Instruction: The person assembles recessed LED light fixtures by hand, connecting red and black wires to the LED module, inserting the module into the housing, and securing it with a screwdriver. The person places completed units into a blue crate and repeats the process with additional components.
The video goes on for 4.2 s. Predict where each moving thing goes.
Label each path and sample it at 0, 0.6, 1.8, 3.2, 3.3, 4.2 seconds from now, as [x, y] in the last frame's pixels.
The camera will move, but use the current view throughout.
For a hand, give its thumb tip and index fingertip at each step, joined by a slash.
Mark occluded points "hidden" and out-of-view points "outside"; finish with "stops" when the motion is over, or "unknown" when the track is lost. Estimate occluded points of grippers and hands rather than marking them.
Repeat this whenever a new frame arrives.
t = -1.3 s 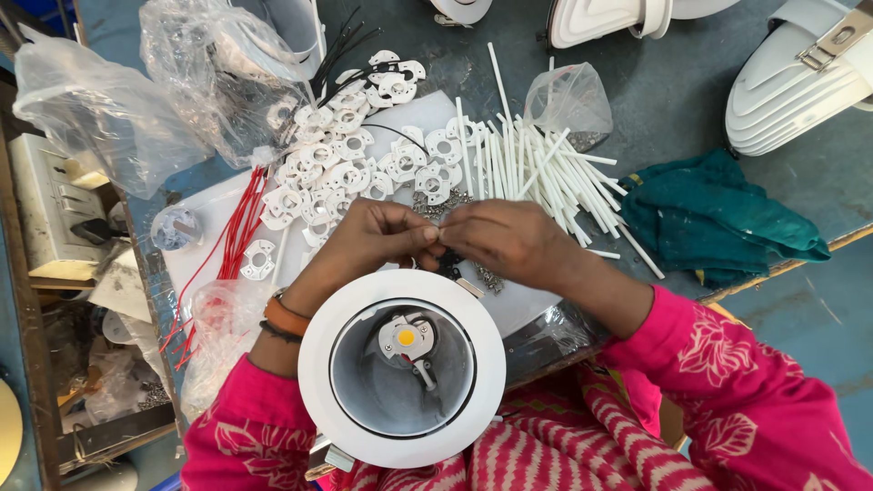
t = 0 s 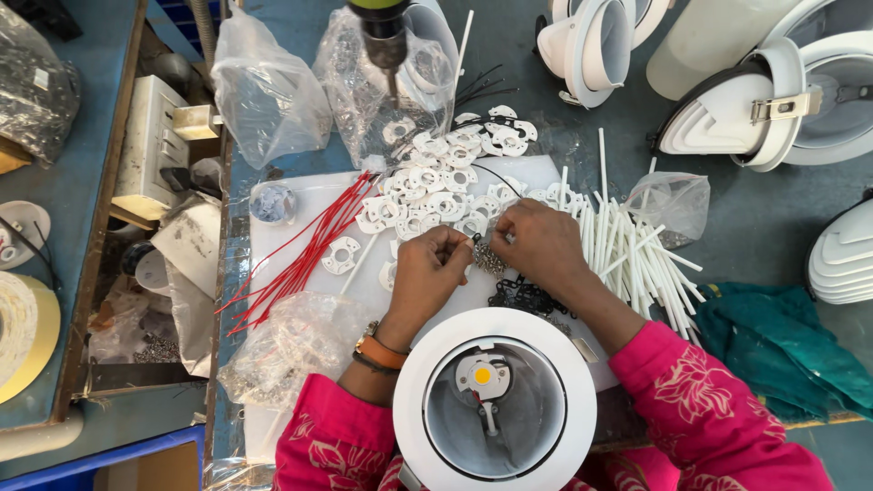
small black plastic clip: [476, 239] [484, 237] [457, 227] [486, 234] [486, 232] [505, 257]
small silver screw: hidden hidden hidden [492, 238] [491, 238] [510, 245]
left hand: [470, 244]/[470, 251] [480, 246]/[478, 242] [448, 232]/[450, 221] [481, 240]/[487, 230] [482, 240]/[488, 229] [486, 284]/[486, 275]
right hand: [495, 235]/[505, 231] [494, 236]/[495, 242] [508, 252]/[487, 246] [496, 234]/[492, 225] [498, 234]/[493, 224] [528, 249]/[527, 245]

